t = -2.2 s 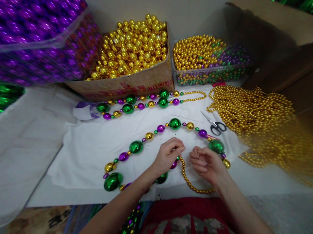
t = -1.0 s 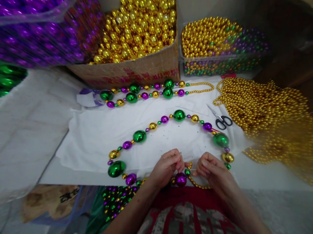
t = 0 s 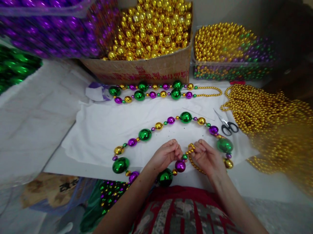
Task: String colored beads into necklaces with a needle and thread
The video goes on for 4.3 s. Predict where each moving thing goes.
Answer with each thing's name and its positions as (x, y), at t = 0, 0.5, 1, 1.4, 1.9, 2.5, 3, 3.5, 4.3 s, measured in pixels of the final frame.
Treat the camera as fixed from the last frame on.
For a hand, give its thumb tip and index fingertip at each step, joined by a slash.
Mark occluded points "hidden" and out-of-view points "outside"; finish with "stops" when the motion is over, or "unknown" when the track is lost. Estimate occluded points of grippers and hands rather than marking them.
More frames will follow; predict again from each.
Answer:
green, purple and gold bead necklace: (180, 166) (183, 165) (187, 173) (188, 172) (186, 160) (186, 162) (185, 164) (187, 162) (186, 164)
left hand: (179, 144)/(176, 150) (178, 144)/(175, 151) (183, 146)/(178, 153) (187, 146)/(182, 151) (198, 147)/(197, 145) (192, 142)/(192, 148) (191, 141)/(191, 147) (193, 142)/(193, 147) (191, 151)/(190, 130)
right hand: (200, 141)/(207, 149) (203, 145)/(209, 152) (203, 149)/(210, 157) (206, 149)/(212, 157) (200, 137)/(203, 140) (193, 147)/(193, 148) (195, 145)/(194, 144) (197, 147)/(197, 140) (199, 153)/(193, 152)

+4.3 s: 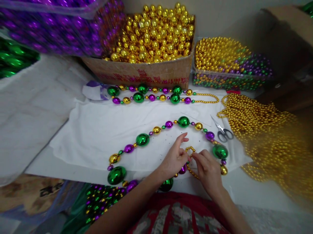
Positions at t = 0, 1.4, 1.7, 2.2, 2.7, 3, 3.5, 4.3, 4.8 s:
green, purple and gold bead necklace: (182, 170) (192, 172) (190, 176) (191, 173) (186, 169) (188, 166) (190, 170) (184, 162) (176, 152)
left hand: (188, 157)/(188, 135) (183, 150)/(178, 154) (182, 148)/(176, 152) (183, 145)/(177, 147) (176, 140)/(172, 143) (179, 139)/(174, 142) (200, 139)/(201, 141) unknown
right hand: (196, 158)/(189, 157) (221, 168)/(220, 174) (215, 160)/(218, 170) (214, 157)/(216, 167) (204, 150)/(207, 159) (207, 149)/(210, 158) (197, 155)/(198, 162) (174, 123)/(169, 126) unknown

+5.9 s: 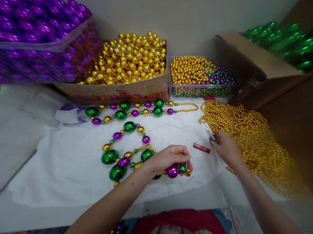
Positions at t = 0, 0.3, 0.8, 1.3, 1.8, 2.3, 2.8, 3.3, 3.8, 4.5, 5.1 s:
green, purple and gold bead necklace: (139, 159) (143, 162) (152, 160) (151, 161) (152, 160) (150, 160) (148, 158) (151, 161) (149, 162) (144, 162) (136, 166)
black-handled scissors: (211, 135) (218, 198) (222, 211) (219, 210) (219, 210) (222, 209) (204, 133) (200, 130) (206, 136) stops
red lighter: (202, 148) (202, 148) (202, 148) (202, 148) (202, 148) (202, 148) (202, 148) (202, 148) (197, 147) (204, 162) (203, 168)
left hand: (193, 159)/(187, 160) (200, 170)/(194, 171) (212, 177)/(203, 177) (210, 176)/(201, 175) (210, 176)/(201, 175) (208, 174)/(200, 174) (201, 174)/(199, 176) (215, 199)/(216, 203) (194, 177)/(194, 180) (187, 175)/(186, 176) (175, 178)/(175, 185)
right hand: (213, 141)/(212, 135) (225, 210)/(216, 199) (235, 233)/(219, 217) (227, 226)/(214, 214) (226, 226)/(214, 214) (230, 225)/(222, 211) (208, 139)/(205, 135) (204, 139)/(200, 137) (200, 148)/(197, 147) (199, 162)/(199, 163) (199, 167)/(199, 167)

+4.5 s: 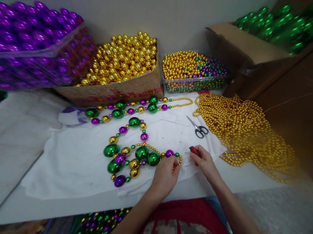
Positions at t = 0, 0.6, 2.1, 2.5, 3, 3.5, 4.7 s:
green, purple and gold bead necklace: (138, 155) (129, 158) (149, 148) (155, 147) stops
red lighter: (194, 151) (191, 158) (202, 167) (210, 171) (203, 170) (206, 169) (204, 173)
left hand: (180, 165)/(179, 166) (165, 167)/(167, 174) (191, 164)/(192, 166) (197, 166)/(197, 167) (191, 165)/(191, 166) (193, 172)/(197, 170) (193, 176)/(193, 179)
right hand: (191, 153)/(192, 154) (191, 158)/(192, 158) (202, 161)/(198, 163) (212, 166)/(201, 166) (204, 172)/(198, 173) (210, 163)/(198, 168) (207, 167)/(205, 172)

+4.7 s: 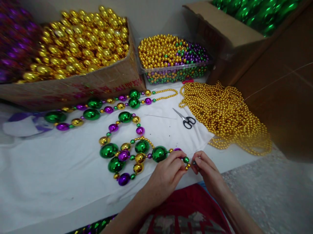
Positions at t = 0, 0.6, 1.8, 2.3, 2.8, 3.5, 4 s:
green, purple and gold bead necklace: (141, 148) (146, 150) (146, 149) (141, 151) (69, 201) hidden hidden
red lighter: (194, 164) hidden hidden (198, 142) (192, 144) (184, 146) (184, 146)
left hand: (184, 169)/(184, 173) (192, 173)/(194, 176) (191, 173)/(192, 178) (182, 164)/(183, 164) (98, 113)/(114, 103) unknown
right hand: (196, 158)/(195, 163) (203, 162)/(199, 168) (202, 162)/(200, 166) (196, 145)/(194, 144) (132, 163)/(129, 153) unknown

